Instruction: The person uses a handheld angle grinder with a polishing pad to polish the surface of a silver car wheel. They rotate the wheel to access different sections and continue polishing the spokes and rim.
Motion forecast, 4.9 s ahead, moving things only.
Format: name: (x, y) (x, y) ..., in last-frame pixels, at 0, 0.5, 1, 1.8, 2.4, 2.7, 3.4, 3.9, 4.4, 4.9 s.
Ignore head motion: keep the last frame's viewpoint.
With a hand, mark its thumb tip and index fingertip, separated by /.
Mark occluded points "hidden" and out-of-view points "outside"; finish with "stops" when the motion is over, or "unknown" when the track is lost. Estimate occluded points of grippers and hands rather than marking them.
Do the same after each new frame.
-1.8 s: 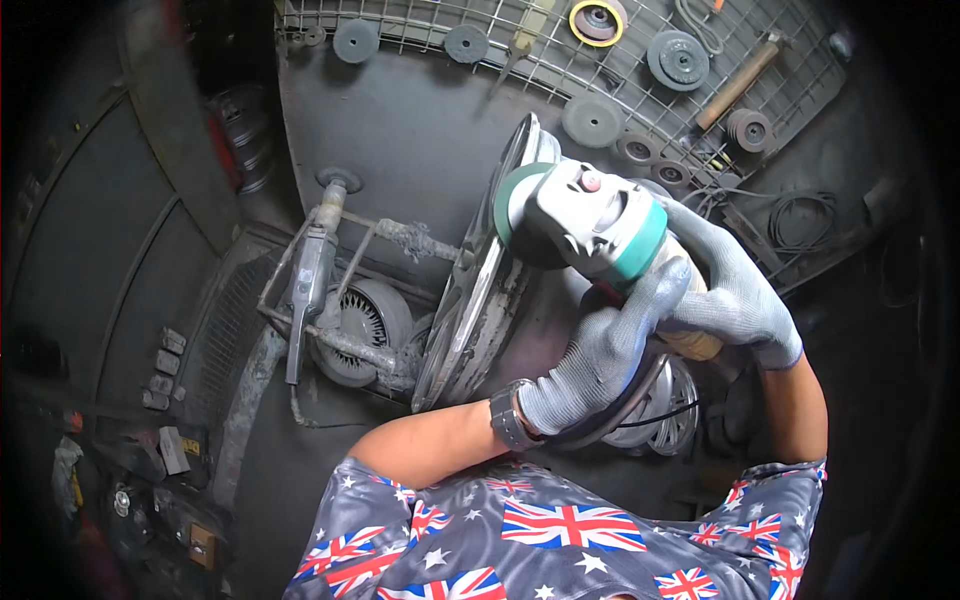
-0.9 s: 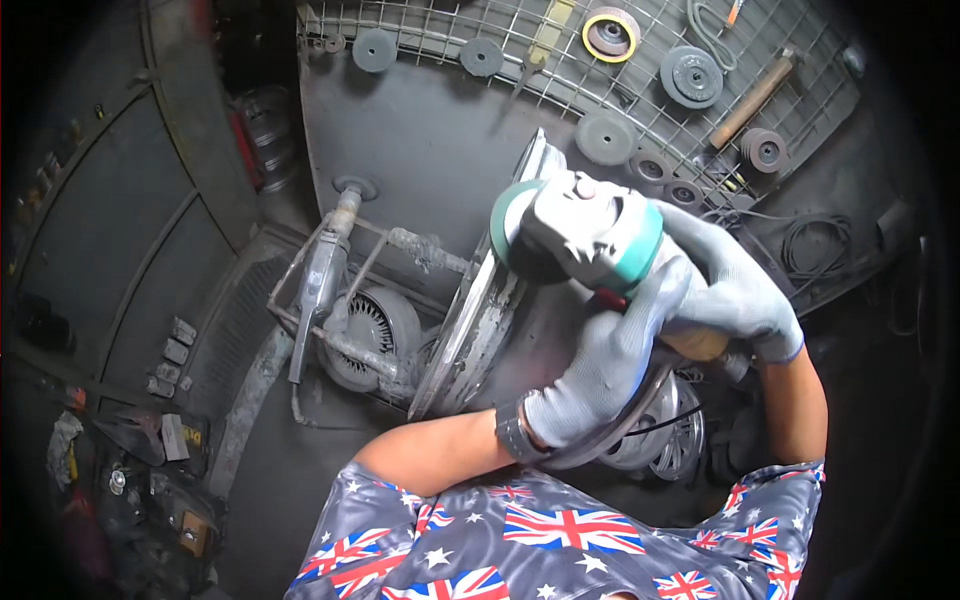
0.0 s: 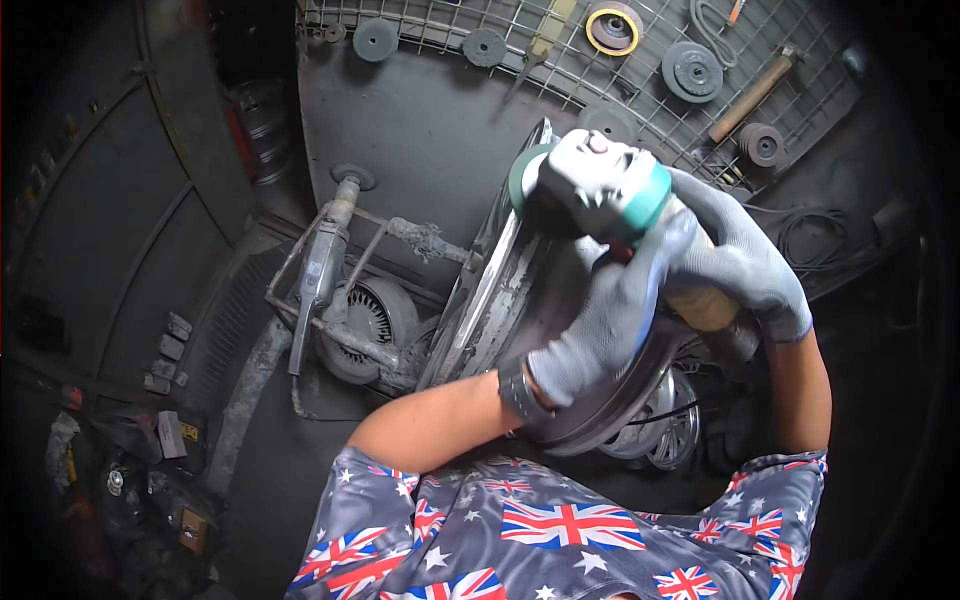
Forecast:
angle grinder with green band: (630, 208) (630, 219) (619, 245) (586, 362) (582, 363) (618, 273) (614, 302) (596, 337) (623, 262) (629, 222)
left hand: (663, 252)/(678, 223) (662, 282)/(678, 252) (650, 304)/(677, 290) (623, 416)/(647, 368) (624, 406)/(647, 363) (645, 355)/(663, 313) (629, 335)/(663, 319) (630, 383)/(655, 356) (656, 321)/(669, 277) (658, 292)/(673, 237)
right hand: (668, 260)/(635, 178) (666, 283)/(634, 186) (651, 323)/(630, 203) (628, 416)/(612, 286) (627, 408)/(606, 288) (652, 339)/(630, 219) (652, 356)/(626, 237) (645, 380)/(618, 266) (664, 324)/(639, 212) (666, 282)/(633, 180)

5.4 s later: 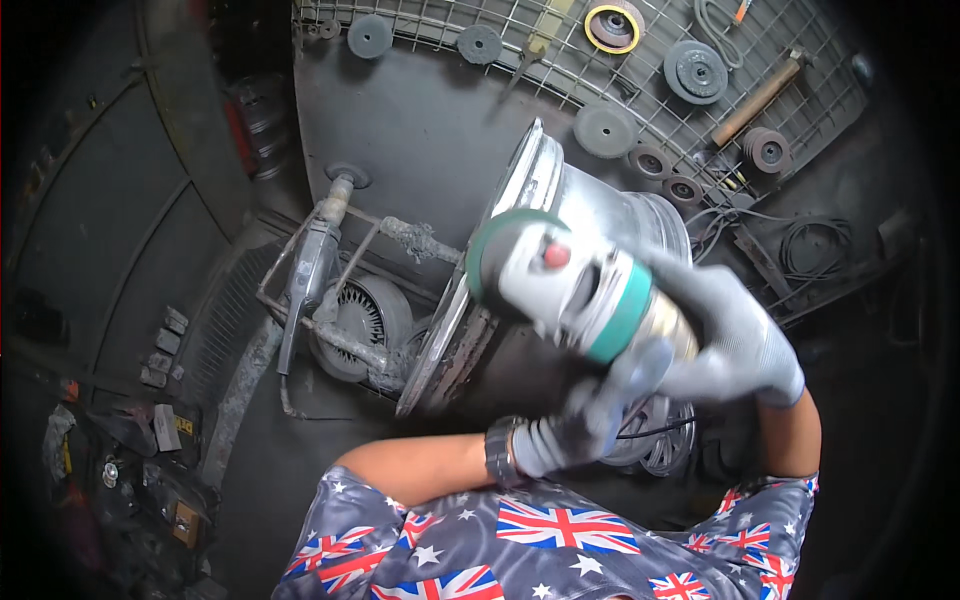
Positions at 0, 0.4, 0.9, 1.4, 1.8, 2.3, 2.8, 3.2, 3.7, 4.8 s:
angle grinder with green band: (606, 306) (620, 243) (619, 255) (600, 290) (588, 300) (539, 406) (608, 227) (558, 370) (569, 337) (531, 416)
left hand: (638, 370)/(659, 337) (653, 316)/(670, 265) (647, 319)/(669, 280) (625, 337)/(654, 310) (614, 367)/(647, 331) (587, 421)/(625, 393) (622, 274)/(666, 261) (578, 433)/(619, 394) (587, 390)/(625, 379) (545, 484)/(605, 438)
right hand: (647, 372)/(624, 247) (661, 319)/(630, 197) (653, 335)/(632, 209) (638, 366)/(620, 247) (629, 374)/(611, 248) (588, 457)/(581, 322) (629, 310)/(615, 204) (590, 442)/(590, 305) (593, 424)/(595, 289) (549, 476)/(569, 343)

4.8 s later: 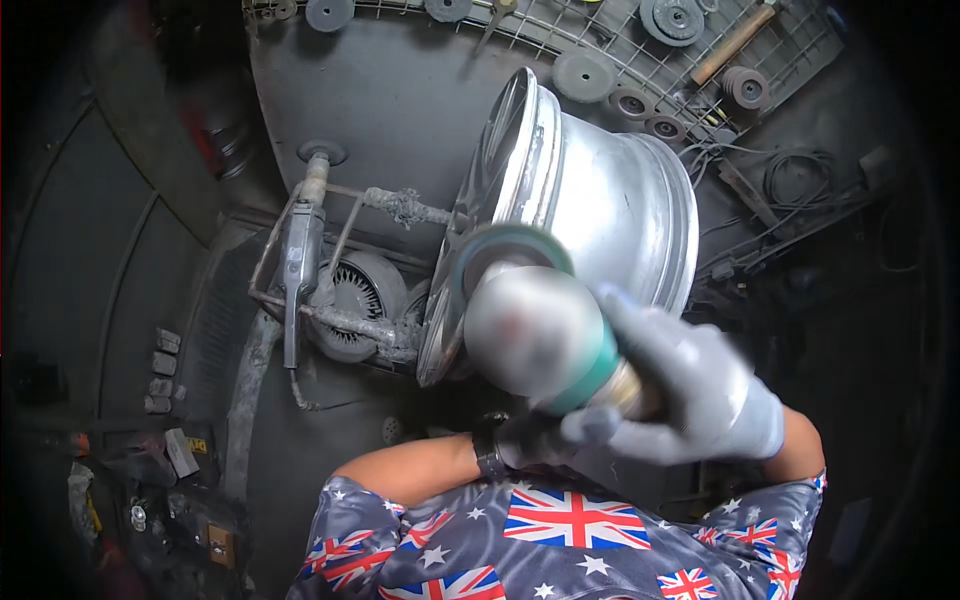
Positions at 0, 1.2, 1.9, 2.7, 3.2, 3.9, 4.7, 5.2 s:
angle grinder with green band: (570, 360) (544, 385) (571, 356) (627, 178) (588, 334) (586, 342) (564, 372) (618, 196)
left hand: (593, 427)/(636, 372) (602, 401)/(637, 377) (612, 379)/(641, 350) (665, 229)/(693, 213) (629, 368)/(661, 336) (621, 416)/(649, 347) (622, 390)/(643, 358) (638, 245)/(664, 236)
right hand: (606, 416)/(606, 279) (599, 439)/(583, 310) (623, 413)/(610, 287) (662, 260)/(637, 143) (617, 408)/(614, 274) (626, 414)/(613, 264) (613, 428)/(599, 303) (655, 283)/(625, 168)

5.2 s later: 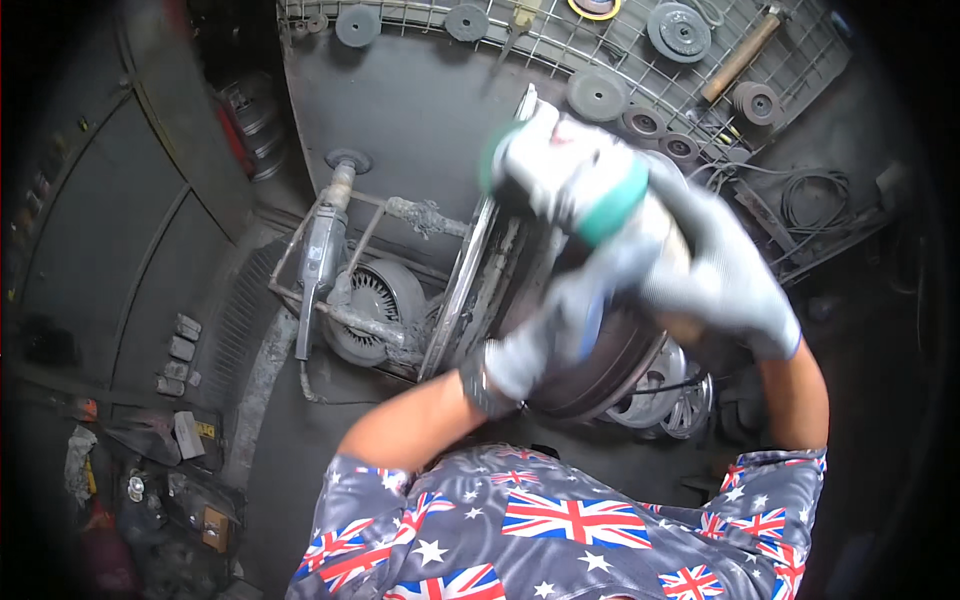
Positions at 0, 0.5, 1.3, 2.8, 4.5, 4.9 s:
angle grinder with green band: (603, 204) (603, 192) (627, 160) (649, 192) outside outside
left hand: (624, 254)/(655, 247) (612, 243)/(645, 231) (646, 208)/(677, 187) (641, 238)/(633, 213) (461, 310)/(457, 272) (507, 245)/(504, 207)
right hand: (632, 288)/(611, 177) (651, 268)/(616, 162) (655, 206)/(615, 139) (667, 216)/(650, 177) outside outside

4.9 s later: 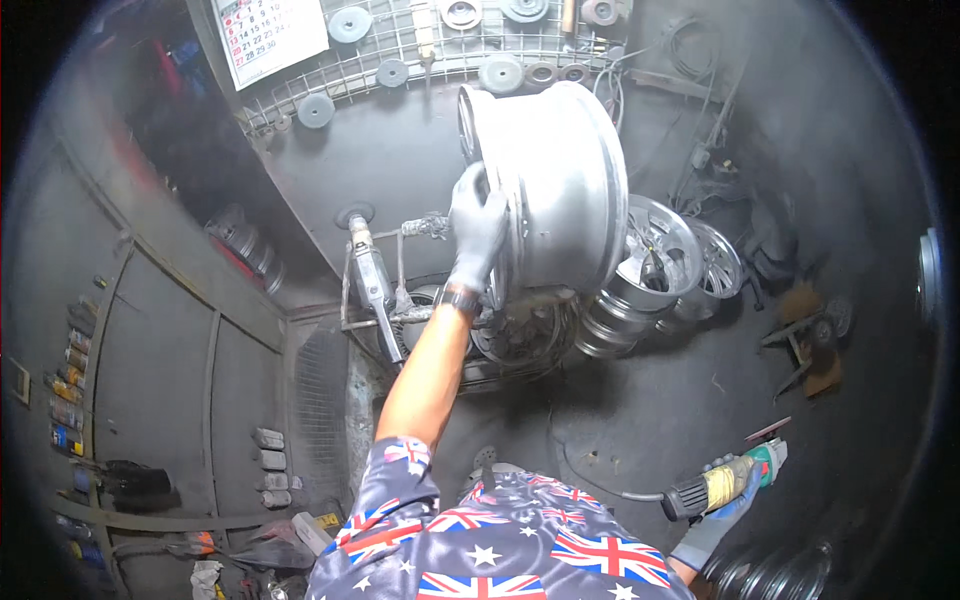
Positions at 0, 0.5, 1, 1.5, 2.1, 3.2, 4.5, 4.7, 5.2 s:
angle grinder with green band: (729, 478) (710, 471) (714, 443) (717, 384) (712, 362) (716, 364) (730, 381) (730, 371) (755, 420)
silver Y-spoke car wheel: (543, 190) (531, 183) (520, 189) (547, 197) (551, 205) (545, 194) (503, 239) (488, 231) (538, 209)
left hand: (501, 187)/(486, 169) (538, 160)/(496, 122) (500, 134)/(503, 121) (449, 98)/(462, 99) (458, 101)/(464, 108) (492, 201)/(487, 184) (383, 309)/(389, 310) (376, 304)/(379, 304) (494, 223)/(490, 218)
right hand: (761, 464)/(738, 457) (746, 455)/(717, 448) (752, 427)/(721, 419) (751, 365)/(725, 361) (746, 344)/(720, 340) (749, 344)/(720, 344) (758, 372)/(736, 362) (757, 361)/(735, 354) (777, 415)/(764, 404)

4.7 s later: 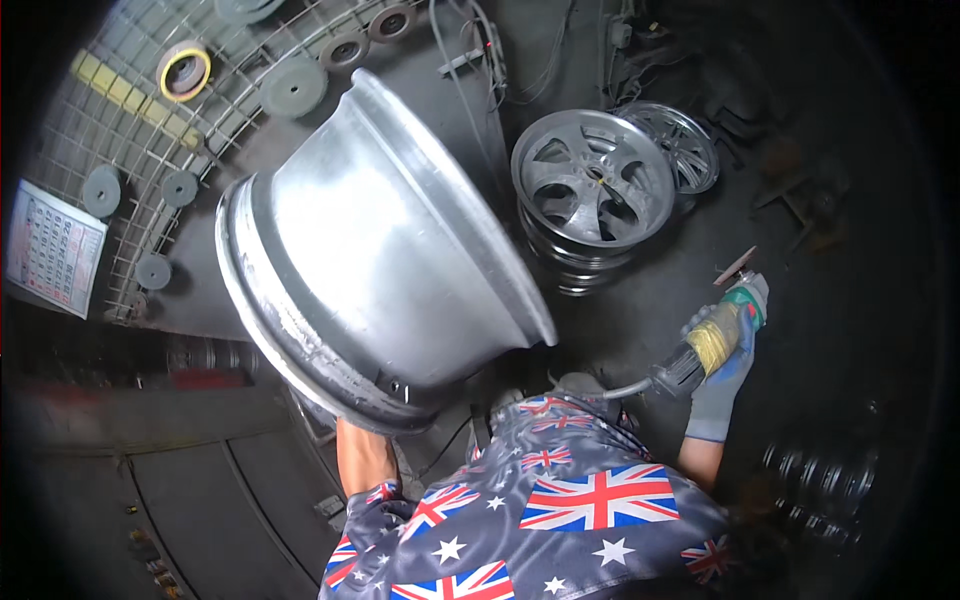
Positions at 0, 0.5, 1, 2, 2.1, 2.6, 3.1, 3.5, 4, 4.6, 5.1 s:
angle grinder with green band: (718, 333) (762, 350) (751, 343) (703, 359) (676, 328) (565, 246) (528, 227) (438, 142) (512, 196) (592, 333) (619, 361)
silver Y-spoke car wheel: (382, 255) (409, 223) (358, 279) (372, 263) (370, 266) (377, 267) (378, 268) (389, 266) (373, 265) (354, 278) (354, 278)
left hand: (322, 407)/(327, 397) (364, 291)/(363, 275) (329, 296)/(354, 274) (373, 254)/(385, 248) (368, 262)/(377, 257) (274, 304)/(266, 307) (277, 323)/(270, 324) (332, 372)/(339, 375) (326, 372)/(308, 381) (576, 411)/(557, 370) (591, 461)/(594, 421)
right hand: (750, 312)/(720, 308) (787, 340)/(770, 327) (774, 329)/(751, 319) (729, 343)/(704, 322) (707, 313)/(678, 295) (577, 218)/(553, 222) (538, 196)/(522, 197) (431, 124)/(428, 129) (515, 194)/(507, 167) (616, 321)/(594, 299) (577, 425)/(588, 369)

